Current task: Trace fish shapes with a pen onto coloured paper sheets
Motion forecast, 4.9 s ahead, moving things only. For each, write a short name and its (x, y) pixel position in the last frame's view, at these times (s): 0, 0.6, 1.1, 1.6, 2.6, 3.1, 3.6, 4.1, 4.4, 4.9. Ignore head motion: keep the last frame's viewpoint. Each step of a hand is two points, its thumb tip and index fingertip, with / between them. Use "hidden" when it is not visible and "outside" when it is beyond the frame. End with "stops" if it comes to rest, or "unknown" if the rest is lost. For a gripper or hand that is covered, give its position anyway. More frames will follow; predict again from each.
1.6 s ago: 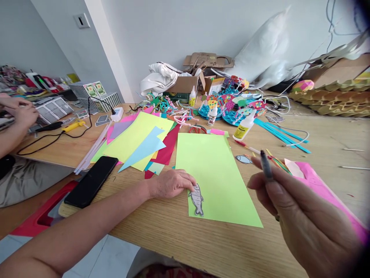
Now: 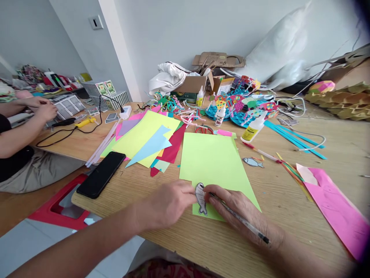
clear pen with black ends: (238, 218) (232, 201) (224, 186) (222, 187) (220, 190) (221, 191) (220, 188) stops
left hand: (187, 197)/(197, 203) (204, 225)/(206, 210) (203, 226)/(206, 209) (203, 227)/(206, 209) (203, 226)/(206, 209) (203, 226)/(206, 208) (203, 226)/(206, 209) stops
right hand: (211, 196)/(203, 196) (206, 192)/(203, 193) (204, 192)/(202, 194) (203, 193)/(201, 195) (202, 194)/(200, 197) (201, 195)/(201, 198) (201, 194)/(200, 197) (200, 192)/(201, 194) stops

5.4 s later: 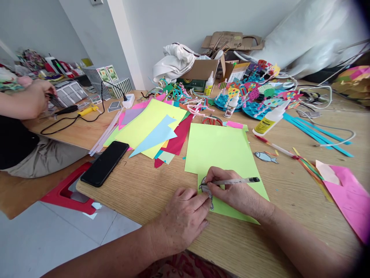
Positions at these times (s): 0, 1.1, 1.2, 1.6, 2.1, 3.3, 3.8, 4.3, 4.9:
clear pen with black ends: (230, 181) (231, 179) (231, 179) (231, 178) (233, 176) (237, 174) (238, 177) (240, 181) (242, 187)
left hand: (208, 221)/(211, 205) (211, 220)/(214, 206) (212, 220)/(214, 206) (211, 221)/(213, 207) (210, 221)/(212, 208) (211, 205)/(211, 204) stops
right hand: (209, 185)/(209, 187) (210, 182)/(210, 184) (210, 182)/(210, 184) (211, 181)/(211, 184) (212, 179)/(212, 181) (217, 175)/(217, 178) (218, 177)/(218, 179) (220, 179)/(220, 182) (221, 182)/(222, 187)

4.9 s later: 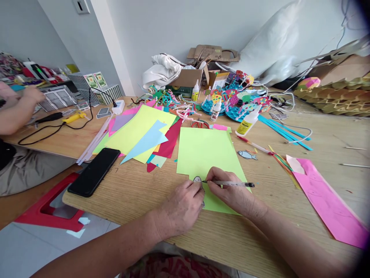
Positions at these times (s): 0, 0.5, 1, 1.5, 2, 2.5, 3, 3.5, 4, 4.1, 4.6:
clear pen with black ends: (228, 183) (230, 188) (232, 193) (236, 197) (237, 198) (236, 197) (235, 195) (235, 196) stops
right hand: (210, 181)/(211, 185) (212, 187)/(212, 190) (213, 189)/(212, 192) (216, 193)/(215, 196) stops

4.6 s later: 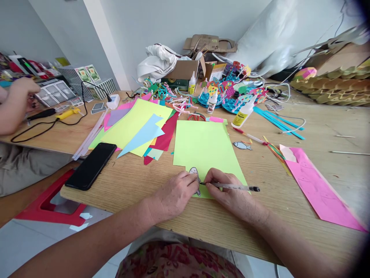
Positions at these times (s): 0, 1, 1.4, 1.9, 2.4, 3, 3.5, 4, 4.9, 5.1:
clear pen with black ends: (229, 186) (232, 196) (235, 199) (235, 200) (235, 196) (232, 197) (230, 195) (229, 194) (228, 196) (228, 197)
right hand: (209, 183)/(209, 187) (211, 192)/(209, 196) (212, 195)/(211, 199) (211, 197)/(211, 202) (212, 196)/(213, 201) (209, 196)/(210, 201) (207, 193)/(208, 199) (207, 193)/(208, 198) (204, 195)/(205, 200) (204, 195)/(205, 200)

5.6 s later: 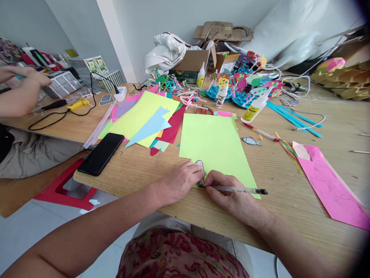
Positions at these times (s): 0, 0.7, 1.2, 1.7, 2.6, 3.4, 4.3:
clear pen with black ends: (234, 189) (232, 188) (233, 181) (230, 184) (231, 181) stops
right hand: (209, 186)/(210, 192) (208, 186)/(208, 191) (208, 183)/(208, 187) (207, 184)/(207, 188) (208, 180)/(208, 183) (208, 180)/(208, 183) (206, 178)/(206, 182)

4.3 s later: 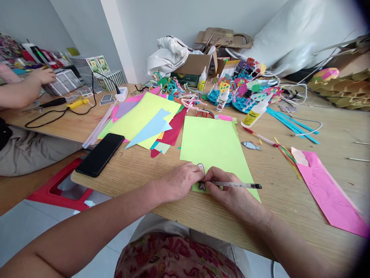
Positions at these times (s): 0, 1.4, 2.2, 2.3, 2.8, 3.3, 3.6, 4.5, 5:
clear pen with black ends: (231, 184) (223, 185) (254, 181) (244, 177) (231, 176) (239, 177) (239, 176) (236, 176) (252, 175)
grey paper fish template: (201, 177) (200, 178) (201, 177) (201, 178) (202, 176) (202, 177) (201, 177) (201, 174) (211, 156)
left hand: (196, 177)/(205, 183) (194, 174)/(200, 179) (193, 173)/(205, 174) (194, 172)/(206, 174) (195, 172)/(206, 164) (200, 175)/(209, 173) (199, 175)/(203, 174) (197, 174)/(201, 172) (208, 163)/(213, 159)
right hand: (207, 182)/(208, 186) (203, 177)/(201, 179) (227, 168)/(220, 168) (223, 166)/(216, 165) (217, 168)/(211, 162) (225, 163)/(217, 159) (225, 163)/(216, 160) (224, 164)/(215, 161) (228, 161)/(222, 157)

